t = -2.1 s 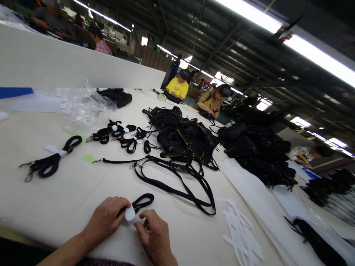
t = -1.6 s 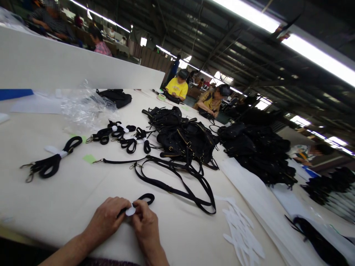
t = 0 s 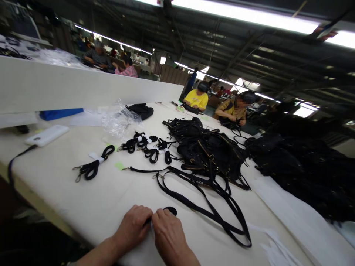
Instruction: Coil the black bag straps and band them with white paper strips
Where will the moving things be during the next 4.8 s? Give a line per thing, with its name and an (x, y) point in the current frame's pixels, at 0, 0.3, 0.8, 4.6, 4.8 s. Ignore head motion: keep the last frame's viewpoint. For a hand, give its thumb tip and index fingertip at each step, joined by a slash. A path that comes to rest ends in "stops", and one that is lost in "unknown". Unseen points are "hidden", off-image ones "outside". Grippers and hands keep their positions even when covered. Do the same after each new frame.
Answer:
coiled black bag strap: (155, 216) (154, 218) (159, 221) (103, 163) (103, 163)
right hand: (160, 226)/(154, 224) (156, 231)/(155, 228) (170, 223)/(166, 216) (191, 237)/(186, 229) (196, 213)/(194, 203)

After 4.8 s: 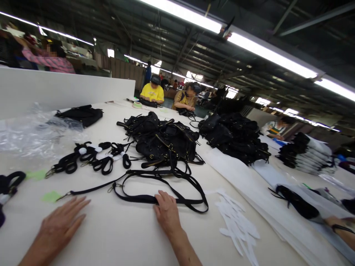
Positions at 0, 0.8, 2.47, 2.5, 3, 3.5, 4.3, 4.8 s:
black bag strap with metal clasps: (161, 199) (152, 214) (139, 257) (140, 256) outside (138, 250) (132, 250) (128, 247)
left hand: (81, 213)/(87, 201) (119, 182)/(123, 181) (77, 219)/(92, 209) (80, 218)/(94, 209) (79, 223)/(82, 218) (42, 227)/(50, 210) (91, 234)/(95, 235) (86, 231)/(91, 234)
right hand: (159, 204)/(155, 196) (170, 228)/(162, 217) (170, 217)/(165, 208) (168, 216)/(163, 208) (218, 215)/(216, 215) (210, 223)/(208, 215) (160, 223)/(157, 223) (162, 227)/(159, 228)

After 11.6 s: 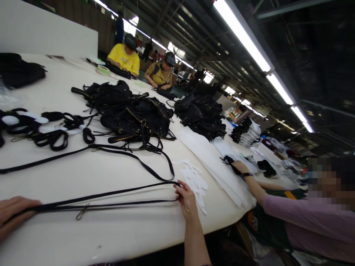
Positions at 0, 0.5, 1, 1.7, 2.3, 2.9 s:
black bag strap with metal clasps: (103, 205) (92, 201) (92, 203) (83, 198) (90, 182) (90, 187)
right hand: (178, 187)/(180, 182) (124, 201)/(118, 196) (158, 195)/(158, 193) (157, 196)/(157, 195) (121, 198)/(117, 198) (115, 202)/(111, 192)

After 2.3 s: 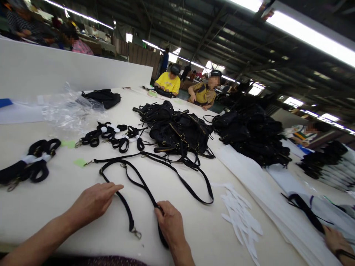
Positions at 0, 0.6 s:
left hand: (110, 194)/(122, 186) (145, 212)/(146, 215)
right hand: (159, 208)/(156, 206) (155, 210)/(152, 199)

